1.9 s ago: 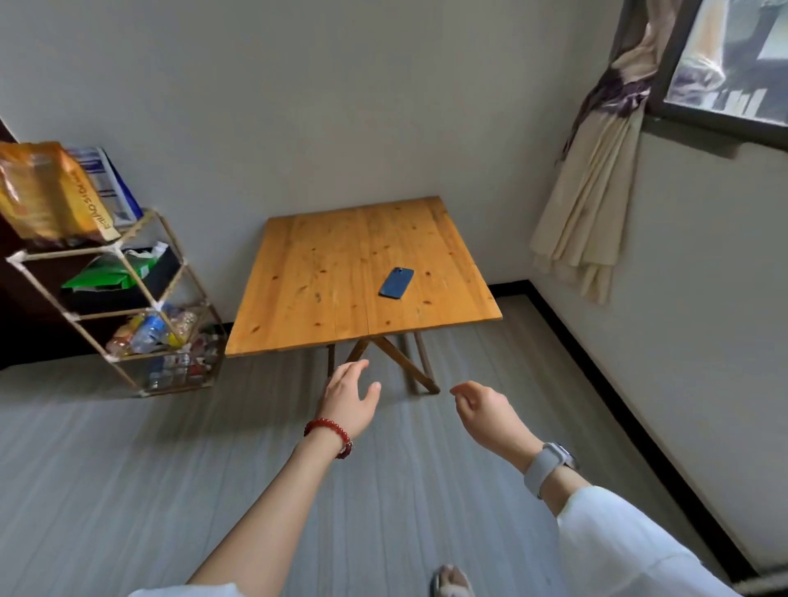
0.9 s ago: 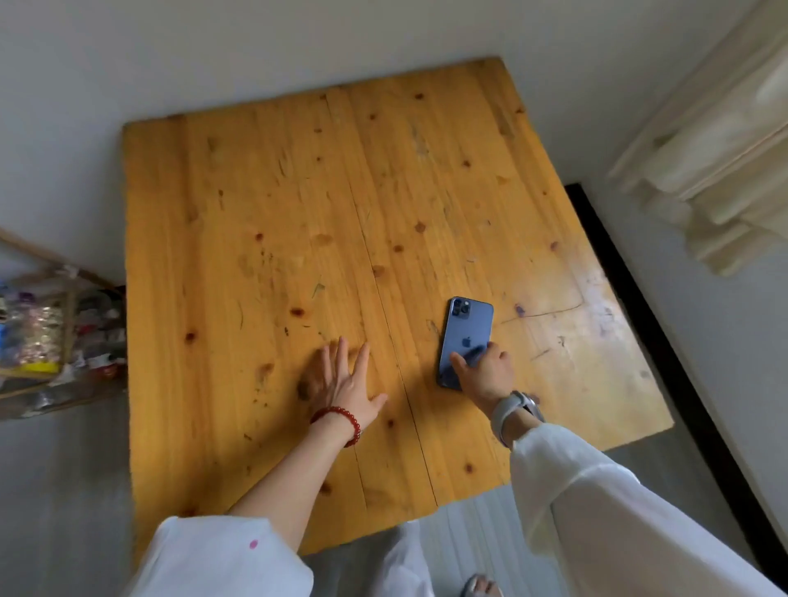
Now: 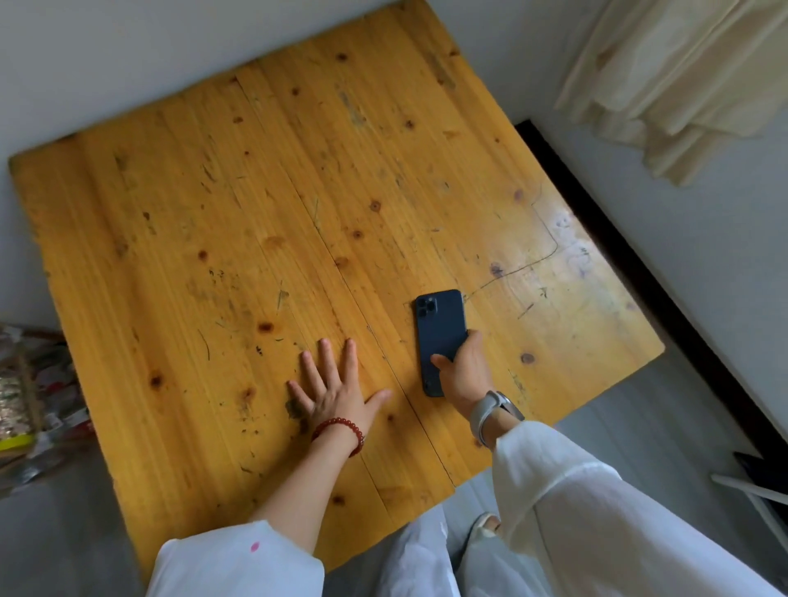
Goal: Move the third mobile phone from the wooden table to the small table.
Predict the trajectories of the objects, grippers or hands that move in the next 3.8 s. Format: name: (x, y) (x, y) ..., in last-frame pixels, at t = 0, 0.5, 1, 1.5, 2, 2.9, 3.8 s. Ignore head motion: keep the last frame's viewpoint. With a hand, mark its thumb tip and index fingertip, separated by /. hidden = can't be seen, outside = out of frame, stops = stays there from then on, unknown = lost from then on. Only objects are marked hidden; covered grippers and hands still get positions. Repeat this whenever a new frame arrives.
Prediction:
blue smartphone: (442, 342) (637, 483) outside hidden hidden hidden hidden
left hand: (389, 387)/(344, 337) (544, 443)/(528, 412) outside outside unknown
right hand: (437, 354)/(458, 337) (660, 489)/(652, 482) outside unknown

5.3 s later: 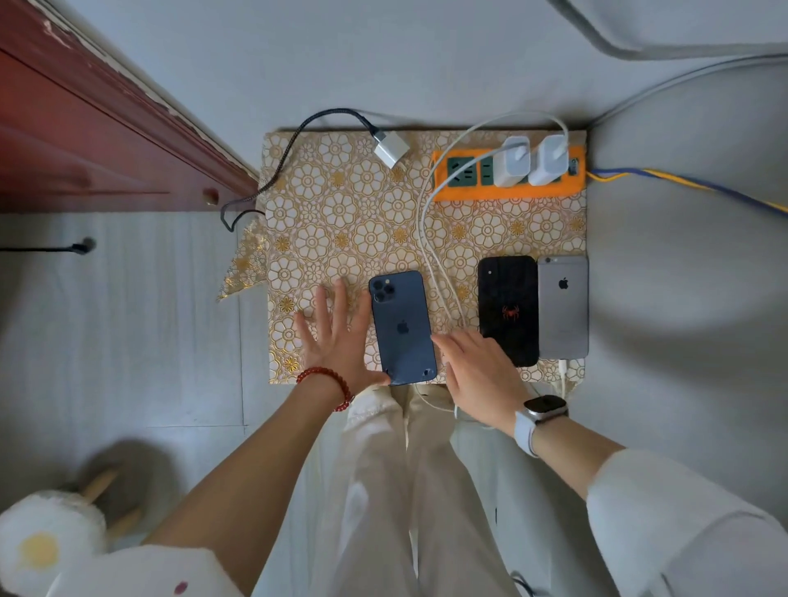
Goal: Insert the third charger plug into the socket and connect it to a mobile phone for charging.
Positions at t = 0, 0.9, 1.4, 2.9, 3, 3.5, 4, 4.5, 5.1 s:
white charger plug: (392, 150) (392, 150) (391, 157) (518, 138) (498, 146) (486, 161) (474, 166) stops
black braided charging cable: (265, 187) (275, 199) (295, 224) (358, 252) (355, 253) (341, 255) (335, 248) (343, 263) (335, 246)
left hand: (394, 376)/(362, 286) (282, 215)/(254, 183) (280, 220)/(294, 219) (454, 228)/(493, 193) (451, 233)/(493, 196) (452, 231)/(464, 200) (440, 240)/(447, 196) (373, 262)/(377, 252) (425, 234)/(415, 206)
right hand: (448, 365)/(433, 334) (375, 286)/(362, 250) (347, 235)/(335, 185) (565, 133)/(556, 128) (543, 126)/(539, 120) (506, 134)/(508, 137) (486, 142)/(494, 146) (492, 160)/(495, 148) (485, 158)/(490, 153)

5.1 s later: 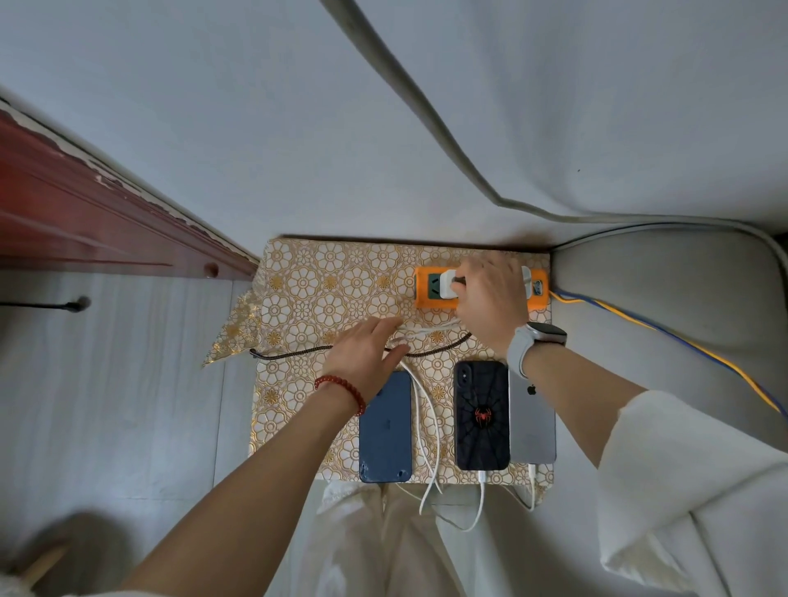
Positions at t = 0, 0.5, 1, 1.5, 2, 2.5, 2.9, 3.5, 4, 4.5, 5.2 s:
black braided charging cable: (323, 348) (338, 354) (309, 375) (260, 396) (341, 458) (241, 412) (124, 418) (98, 448) (152, 449) (208, 466) (217, 475)
left hand: (405, 343)/(398, 315) (364, 351)/(360, 352) (305, 373)/(309, 373) (263, 420)/(267, 429) (263, 412)/(288, 399) (240, 417)/(249, 436) (147, 434)/(165, 418) (158, 464)/(188, 451) (136, 487)/(168, 462) (236, 483)/(268, 476) (245, 484)/(275, 476)
right hand: (460, 282)/(465, 276) (463, 287)/(459, 273) (472, 292)/(462, 272) (360, 456)/(347, 424) (323, 466)/(311, 474) (308, 556)/(300, 574) (424, 535)/(421, 564) (426, 539)/(411, 570) (414, 546)/(408, 587) (393, 564)/outside (401, 557)/(411, 586)

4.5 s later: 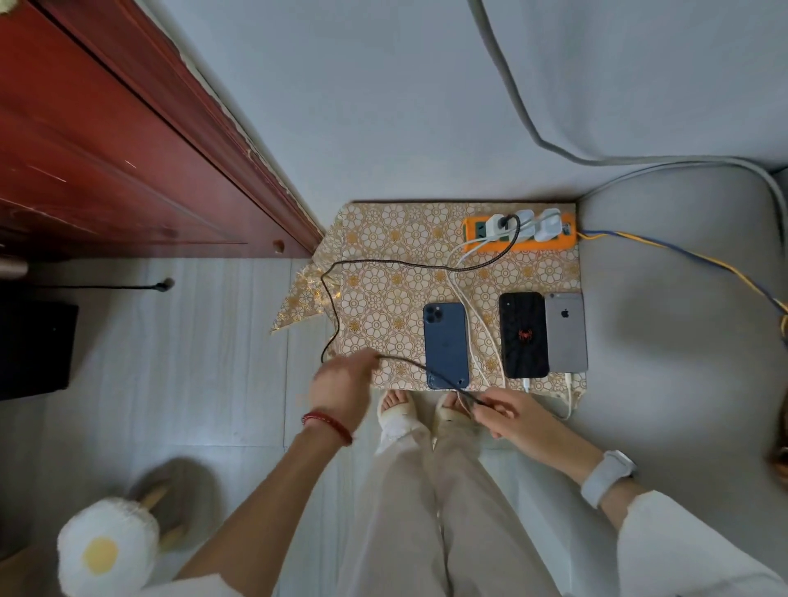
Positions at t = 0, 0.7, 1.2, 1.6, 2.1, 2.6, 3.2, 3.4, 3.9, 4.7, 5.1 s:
blue smartphone: (446, 346) (446, 346) (446, 346) (446, 346) (446, 346) (446, 346) (446, 346) (446, 346) (440, 350) (422, 328) (420, 327)
black braided charging cable: (335, 347) (340, 352) (320, 365) (333, 347) (335, 345) (335, 348) (343, 389) (347, 390) (355, 391) (345, 275) (344, 275)
left hand: (352, 363)/(372, 360) (360, 361)/(379, 357) (402, 371)/(396, 341) (434, 379)/(437, 386) (421, 399)/(432, 400) (424, 418)/(431, 433) (406, 408)/(413, 423) (416, 370)/(415, 361) (427, 364)/(430, 365) (410, 345)/(418, 343) (409, 342)/(416, 338)
right hand: (470, 408)/(479, 428) (475, 405)/(484, 422) (477, 392)/(466, 388) (475, 370)/(495, 326) (460, 335)/(452, 333) (460, 360)/(458, 365) (457, 388)/(455, 405) (456, 363)/(453, 373) (473, 355)/(464, 364) (439, 374)/(436, 391) (442, 376)/(442, 391)

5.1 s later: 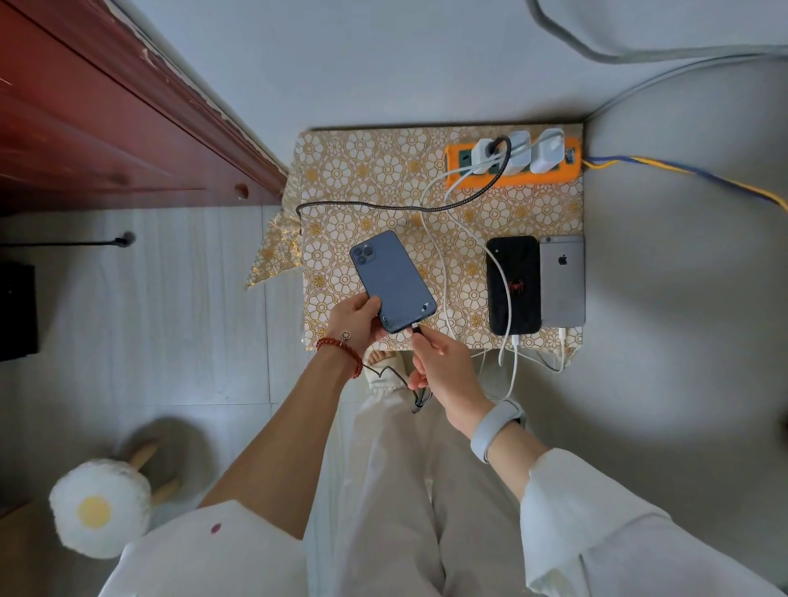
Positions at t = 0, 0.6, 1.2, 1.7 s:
blue smartphone: (393, 282) (401, 296) (413, 301) (422, 293)
left hand: (380, 300)/(389, 294) (385, 316)/(390, 310) (391, 315)/(396, 309) (406, 311)/(395, 295)
right hand: (417, 339)/(414, 357) (416, 358)/(404, 369) (464, 314)/(466, 314) (486, 305)/(487, 307)

